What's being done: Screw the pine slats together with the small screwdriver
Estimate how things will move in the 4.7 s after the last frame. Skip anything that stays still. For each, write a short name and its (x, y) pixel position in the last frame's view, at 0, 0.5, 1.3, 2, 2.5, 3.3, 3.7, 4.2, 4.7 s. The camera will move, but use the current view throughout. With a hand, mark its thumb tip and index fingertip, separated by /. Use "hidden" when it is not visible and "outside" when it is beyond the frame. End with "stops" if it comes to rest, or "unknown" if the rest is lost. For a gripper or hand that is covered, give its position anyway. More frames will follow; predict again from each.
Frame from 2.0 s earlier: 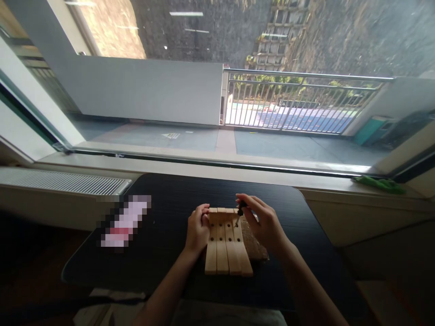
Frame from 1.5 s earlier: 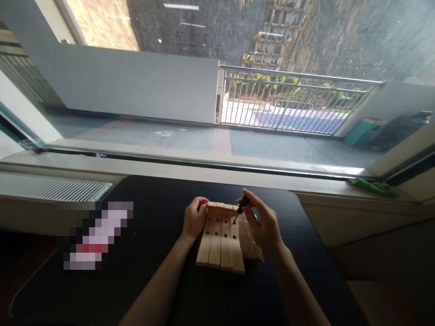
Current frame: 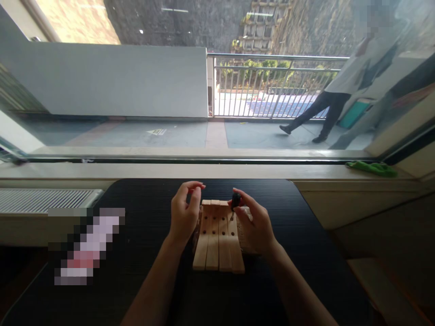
left hand: (199, 188)/(204, 186) (255, 191)/(242, 190) (248, 198)/(248, 198) (246, 198)/(248, 194) (246, 193)/(241, 195) (245, 196)/(249, 192) (244, 195)/(249, 190) (246, 197)/(243, 195) (247, 198)/(243, 198)
right hand: (237, 209)/(233, 191) (240, 206)/(236, 205) (239, 211)/(231, 209) (237, 210)/(228, 205) (237, 208)/(232, 210) (238, 208)/(229, 206) stops

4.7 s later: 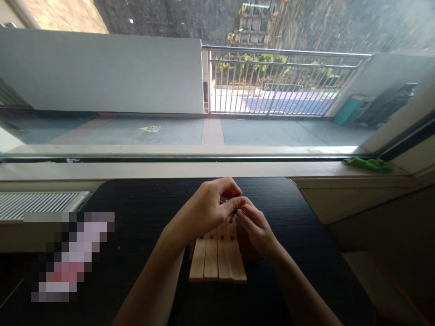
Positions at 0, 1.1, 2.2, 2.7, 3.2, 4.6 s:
left hand: (248, 200)/(243, 200) (246, 200)/(244, 199) (244, 206)/(241, 206) (237, 199)/(235, 199) (237, 199)/(238, 199) (234, 200)/(234, 193)
right hand: (237, 210)/(225, 207) (249, 196)/(239, 203) (239, 211)/(230, 208) (235, 204)/(227, 208) (245, 200)/(240, 201) (229, 208)/(219, 206)

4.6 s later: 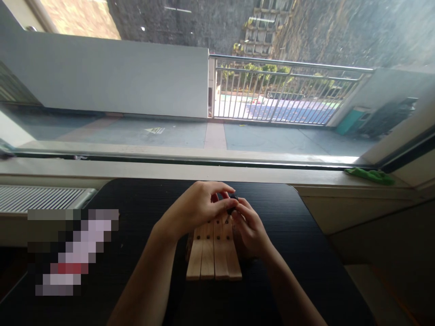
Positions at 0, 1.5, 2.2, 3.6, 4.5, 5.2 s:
left hand: (239, 203)/(237, 196) (239, 200)/(235, 206) (230, 210)/(231, 208) (231, 218)/(238, 208) (223, 214)/(225, 213) (227, 209)/(223, 216)
right hand: (232, 211)/(222, 209) (244, 201)/(228, 190) (239, 199)/(232, 201) (237, 197)/(240, 204) (231, 199)/(238, 209) (232, 200)/(240, 209)

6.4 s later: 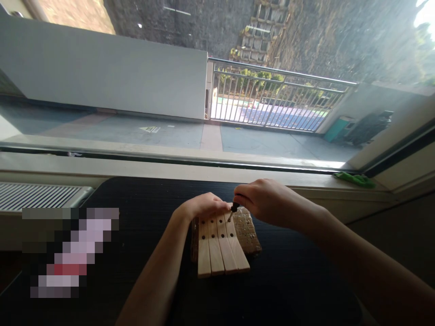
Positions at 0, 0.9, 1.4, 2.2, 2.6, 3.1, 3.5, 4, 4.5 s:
small black-handled screwdriver: (234, 208) (235, 208) (233, 209) (235, 211) (234, 208) (234, 209) (233, 211) (233, 200) (235, 196)
pine slat assembly: (219, 240) (219, 239) (219, 239) (218, 240) (219, 240) (219, 240) (218, 239) (220, 230) (217, 231)
left hand: (231, 208)/(223, 216) (230, 208)/(221, 217) (231, 207)/(219, 217) (230, 209)/(223, 216) (230, 208)/(221, 217) (230, 208)/(220, 217) (230, 208)/(217, 215) (229, 198)/(222, 207) (201, 196)/(210, 198)
right hand: (235, 199)/(244, 206) (232, 197)/(244, 202) (233, 197)/(246, 207) (236, 203)/(240, 210) (234, 205)/(236, 208) (235, 206)/(239, 209) (234, 205)/(238, 210) (232, 196)/(235, 198) (232, 195)/(231, 192)

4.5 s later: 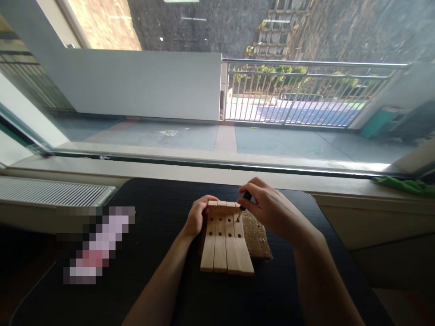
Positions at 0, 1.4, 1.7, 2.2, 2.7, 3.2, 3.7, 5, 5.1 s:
small black-handled screwdriver: (244, 203) (238, 201) (236, 202) (238, 200) (236, 201) (237, 201) (242, 204) (244, 212) (244, 213)
left hand: (209, 200)/(219, 203) (220, 205)/(217, 205) (219, 204)/(217, 205) (220, 205)/(217, 205) (220, 204)/(218, 204) (220, 205)/(217, 204) (226, 211)/(219, 206) stops
right hand: (240, 201)/(239, 198) (237, 203)/(224, 190) (234, 202)/(222, 192) (241, 198)/(225, 181) (238, 199)/(226, 191) (237, 201)/(228, 196) (242, 206)/(235, 202) (248, 216)/(244, 215) (249, 217)/(245, 214)

